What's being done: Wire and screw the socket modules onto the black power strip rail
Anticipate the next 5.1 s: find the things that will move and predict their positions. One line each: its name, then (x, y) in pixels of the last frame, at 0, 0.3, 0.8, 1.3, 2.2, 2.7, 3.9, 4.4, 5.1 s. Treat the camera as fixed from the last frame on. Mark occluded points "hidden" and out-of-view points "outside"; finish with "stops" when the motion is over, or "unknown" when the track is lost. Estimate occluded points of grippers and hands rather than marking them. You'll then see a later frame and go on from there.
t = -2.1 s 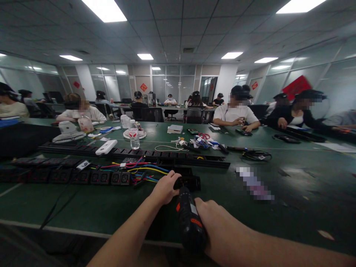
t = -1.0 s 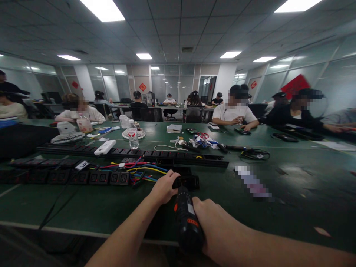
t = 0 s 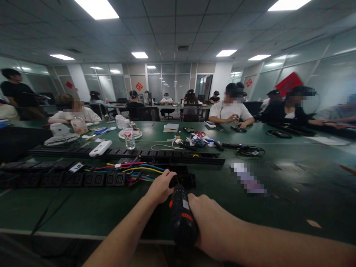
black and orange cordless drill: (182, 211) (182, 211) (181, 212) (181, 211) (182, 213) (182, 214) (184, 219) stops

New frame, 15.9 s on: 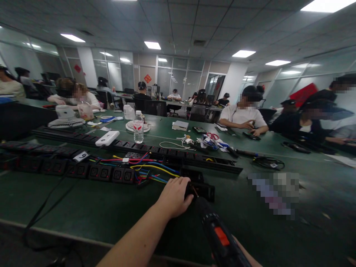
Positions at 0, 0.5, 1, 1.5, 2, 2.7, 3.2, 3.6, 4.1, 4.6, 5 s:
black and orange cordless drill: hidden hidden (220, 234) (217, 236) (213, 238) (213, 238) (216, 238) (216, 243) (218, 248) (218, 243) (219, 241)

